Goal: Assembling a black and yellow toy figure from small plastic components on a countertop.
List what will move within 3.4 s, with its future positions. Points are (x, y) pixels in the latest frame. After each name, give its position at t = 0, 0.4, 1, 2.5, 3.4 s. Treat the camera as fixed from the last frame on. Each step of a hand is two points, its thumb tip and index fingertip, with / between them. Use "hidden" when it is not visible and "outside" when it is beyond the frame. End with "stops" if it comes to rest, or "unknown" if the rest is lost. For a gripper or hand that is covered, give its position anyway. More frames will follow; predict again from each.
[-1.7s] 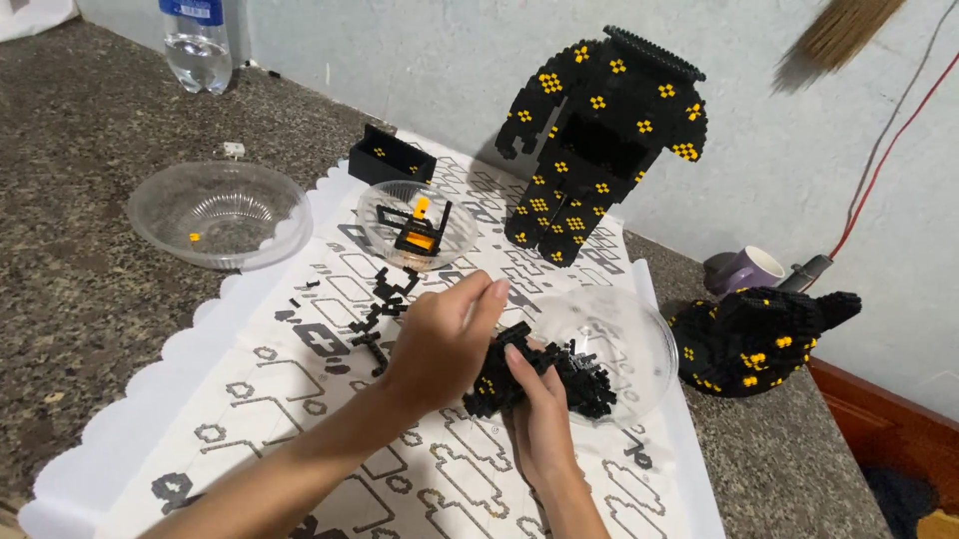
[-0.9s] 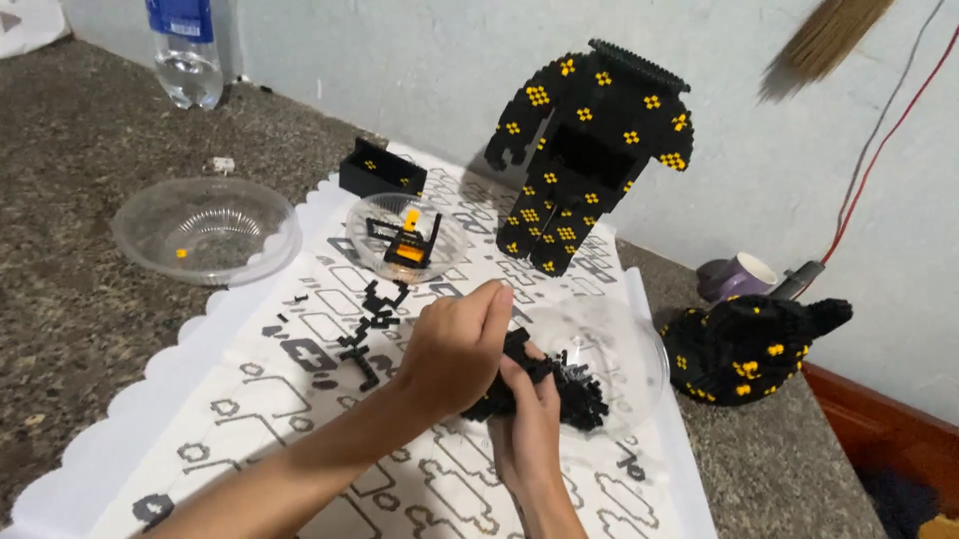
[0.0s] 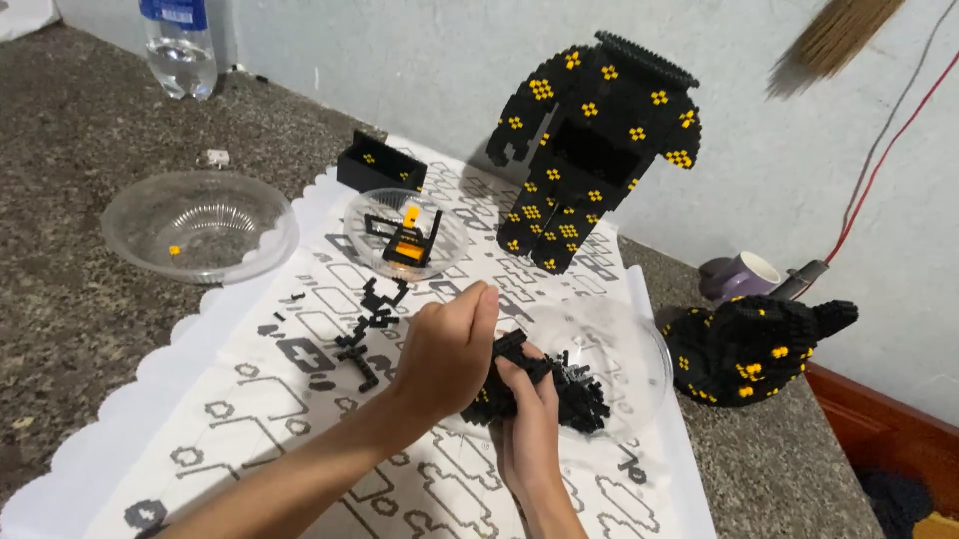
black and yellow brick arm section: (502, 377) (506, 385) (513, 374) (518, 392) (472, 396)
left hand: (489, 295)/(479, 334) (507, 304)/(495, 343) (493, 320)/(490, 354) (500, 419)/(517, 397) (469, 329)/(444, 375)
right hand: (500, 363)/(509, 346) (506, 370)/(525, 360) (516, 359)/(533, 345) (572, 351)/(489, 363) (499, 403)/(478, 362)

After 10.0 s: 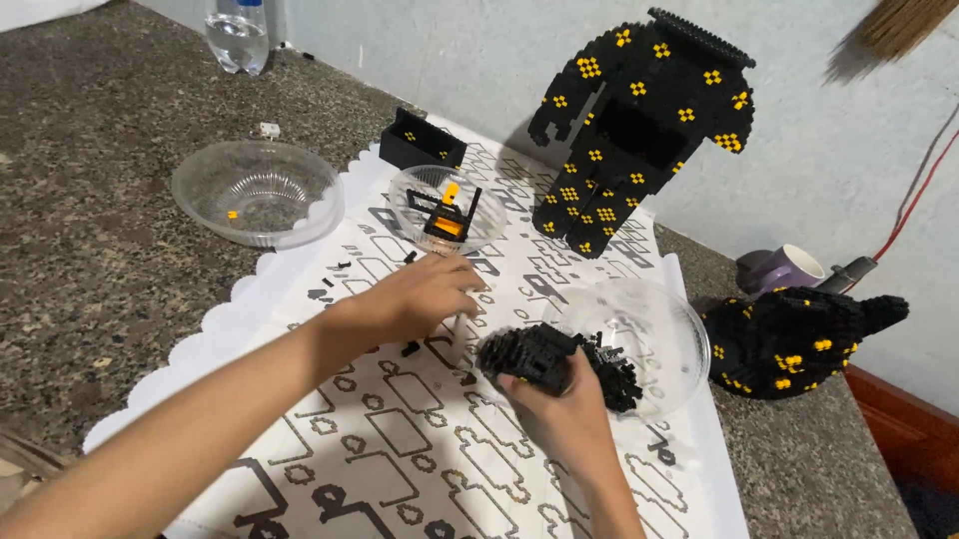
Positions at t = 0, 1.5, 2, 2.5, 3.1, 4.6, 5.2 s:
black and yellow brick arm section: (527, 359) (528, 354) (528, 354) (533, 350) (530, 355) (559, 348) (556, 348)
small white plastic hammer: (462, 332) (471, 289) (474, 289) (469, 346) (471, 308) (535, 336) (534, 333)
left hand: (469, 317)/(466, 329) (456, 321)/(470, 285) (459, 313)/(477, 280) (454, 370)/(453, 391) (468, 324)/(476, 315) (516, 360)/(528, 352) (512, 361)/(528, 353)
right hand: (502, 382)/(531, 345) (505, 369)/(572, 349) (505, 369)/(574, 349) (508, 367)/(579, 345) (507, 368)/(580, 351) (583, 356)/(536, 322) (578, 356)/(540, 312)

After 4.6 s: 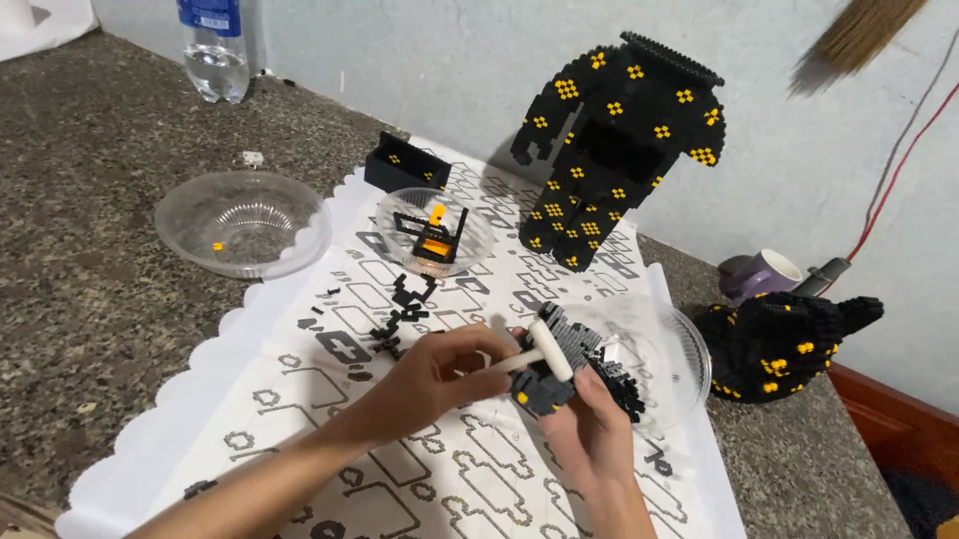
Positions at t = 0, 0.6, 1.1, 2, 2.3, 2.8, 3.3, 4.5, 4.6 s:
black and yellow brick arm section: (551, 364) (549, 365) (535, 364) (526, 364) (520, 359) (508, 371) (508, 370) (496, 368) (496, 367)
small white plastic hammer: (529, 356) (528, 353) (518, 353) (514, 346) (517, 355) (510, 340) (509, 335) (503, 323) (502, 322)
left hand: (511, 379)/(522, 371) (507, 381)/(522, 371) (515, 404)/(523, 367) (520, 407)/(523, 367) (516, 392)/(517, 367) (517, 374)/(515, 351) (511, 366)/(514, 348) (496, 348)/(505, 341) (494, 350)/(500, 344)
right hand: (576, 371)/(528, 339) (572, 372)/(532, 329) (563, 367)/(551, 362) (556, 361)/(529, 340) (550, 364)/(526, 348) (548, 353)/(491, 359) (547, 353)/(475, 377) (541, 358)/(476, 411) (538, 359)/(475, 414)

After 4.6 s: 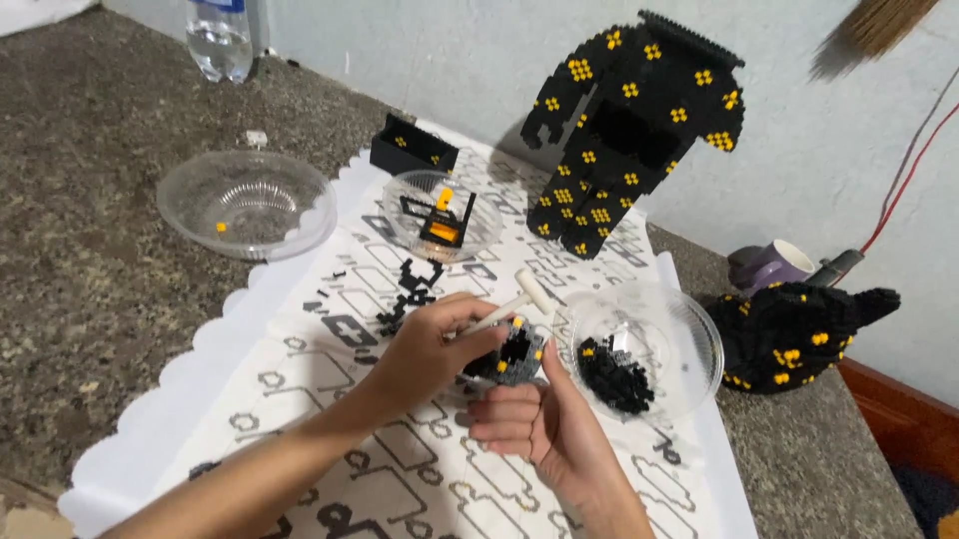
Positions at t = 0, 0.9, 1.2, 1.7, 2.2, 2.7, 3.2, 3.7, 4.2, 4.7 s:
black and yellow brick arm section: (505, 352) (492, 359) (488, 361) stops
small white plastic hammer: (512, 305) (498, 312) (495, 319) (496, 319) (498, 321) (496, 317) (456, 311) (459, 319) hidden hidden
left hand: (505, 334)/(510, 328) (488, 329)/(492, 322) (494, 336)/(495, 336) (497, 345)/(492, 338) (500, 343)/(495, 337) (494, 333)/(490, 336) (455, 312)/(458, 303) (457, 314)/(449, 334) (493, 353)/(497, 340) (486, 346)/(496, 332)
right hand: (548, 344)/(483, 400) (487, 389)/(527, 326) (491, 387)/(519, 327) (490, 392)/(517, 327) (492, 392)/(517, 326) (492, 391)/(513, 329) (489, 397)/(511, 335) (491, 385)/(513, 334) (488, 397)/(513, 333) (486, 396)/(511, 333)

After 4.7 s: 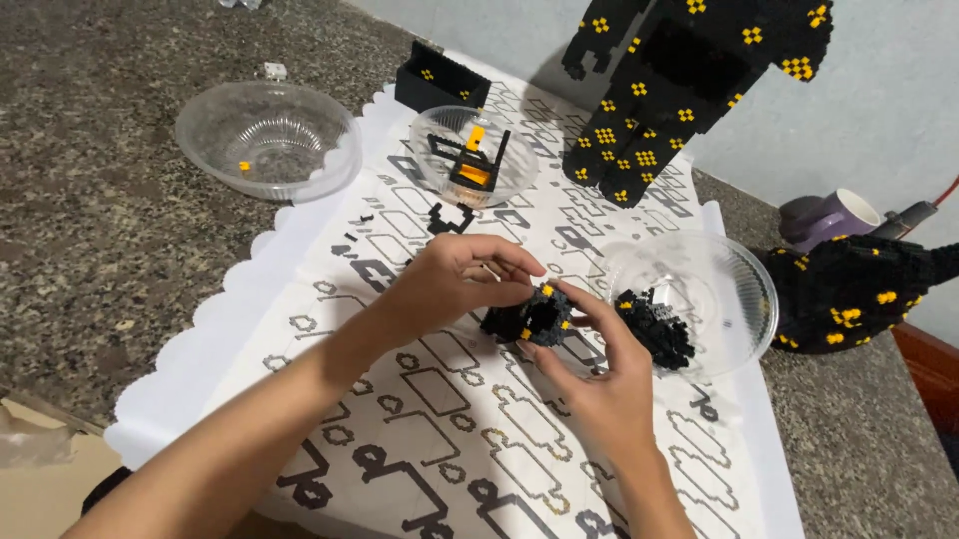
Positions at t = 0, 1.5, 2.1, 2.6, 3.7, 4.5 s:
small black brick piece: hidden hidden hidden hidden (498, 252) (559, 280)
left hand: (529, 294)/(540, 279) (341, 195)/(366, 203) (429, 245)/(457, 232) (387, 240)/(429, 235) (496, 253)/(510, 226) (538, 292)/(547, 264)
right hand: (528, 346)/(556, 281) (536, 339)/(564, 272) (535, 342)/(568, 273) (538, 341)/(565, 271) (544, 314)/(591, 257) (576, 309)/(565, 303)

